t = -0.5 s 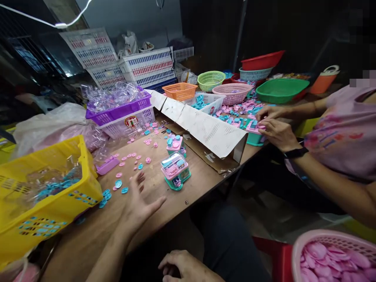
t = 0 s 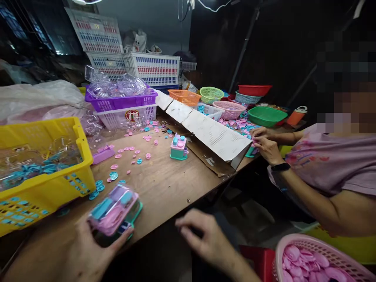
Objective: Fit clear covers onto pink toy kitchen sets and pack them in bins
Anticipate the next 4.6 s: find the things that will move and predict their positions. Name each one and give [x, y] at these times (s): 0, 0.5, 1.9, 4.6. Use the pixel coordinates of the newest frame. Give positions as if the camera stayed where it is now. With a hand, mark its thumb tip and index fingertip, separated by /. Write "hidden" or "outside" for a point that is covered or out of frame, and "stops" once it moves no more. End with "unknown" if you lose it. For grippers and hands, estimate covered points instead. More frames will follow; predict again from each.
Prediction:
pink and teal toy kitchen set with clear cover: [137, 193] [77, 224] stops
pink and teal toy kitchen set: [179, 147] [176, 155] hidden [174, 199]
right hand: [182, 229]/[176, 226] [165, 156]/[173, 152] [129, 102]/[123, 96] [132, 106]/[133, 99]

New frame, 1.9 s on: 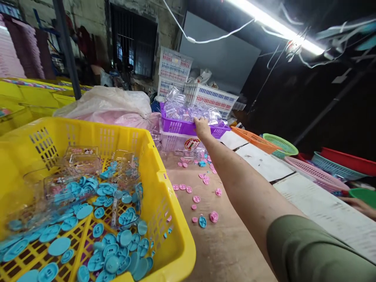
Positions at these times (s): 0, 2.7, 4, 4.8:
clear plastic cover: hidden [243, 220] outside outside
right hand: [196, 129]/[193, 122] [208, 140]/[210, 132] outside outside

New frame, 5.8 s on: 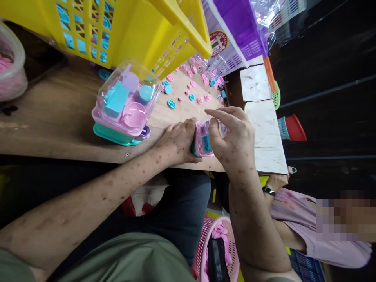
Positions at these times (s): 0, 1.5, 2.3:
pink and teal toy kitchen set with clear cover: [125, 106] [110, 108] [38, 85]
pink and teal toy kitchen set: [205, 139] [154, 120] [125, 115]
clear plastic cover: [213, 136] [161, 109] [126, 100]
left hand: [196, 159]/[199, 126] [111, 126]/[102, 69] unknown
right hand: [213, 119]/[203, 111] [157, 99]/[167, 72] [162, 153]/[159, 141]

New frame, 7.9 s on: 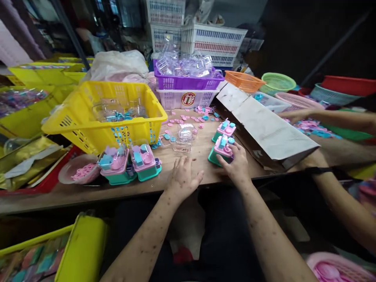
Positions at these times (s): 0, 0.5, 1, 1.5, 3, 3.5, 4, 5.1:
clear plastic cover: [183, 146] [185, 151] [202, 156] [224, 161] [194, 165] [195, 166] [196, 167] [204, 163]
pink and teal toy kitchen set: [222, 150] [210, 165] [211, 163] [211, 165] [200, 167] [198, 169] [195, 170] [203, 167]
left hand: [199, 169]/[195, 158] [186, 156]/[185, 143] [202, 144]/[196, 135] [213, 182]/[204, 148] [213, 184]/[202, 154] unknown
right hand: [216, 154]/[224, 144] [214, 175]/[213, 159] [192, 176]/[210, 141] [222, 178]/[232, 146] [196, 161]/[191, 152] unknown

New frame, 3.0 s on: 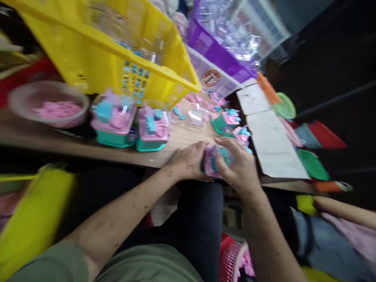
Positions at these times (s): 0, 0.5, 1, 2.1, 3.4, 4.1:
clear plastic cover: [220, 160] [219, 161] [217, 162] [223, 160] [193, 130] [193, 130]
pink and teal toy kitchen set: [214, 161] [213, 162] [211, 163] [215, 162] [188, 137] [188, 137]
pink and teal toy kitchen set: hidden hidden hidden [259, 157] [234, 154] [227, 152]

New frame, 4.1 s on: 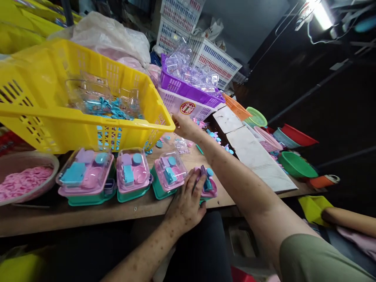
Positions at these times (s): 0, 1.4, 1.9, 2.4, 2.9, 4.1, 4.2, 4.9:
clear plastic cover: hidden [218, 183] [213, 178] [212, 184] [211, 184] stops
left hand: [201, 201]/[205, 174] [211, 202]/[192, 167] [210, 203]/[196, 169] [213, 207]/[198, 173] stops
right hand: [172, 130]/[167, 123] [214, 165]/[210, 167] [201, 167]/[206, 164] [199, 166]/[201, 168] [199, 164]/[201, 166] [198, 162]/[201, 165] [199, 159]/[201, 164] [201, 159]/[200, 161]

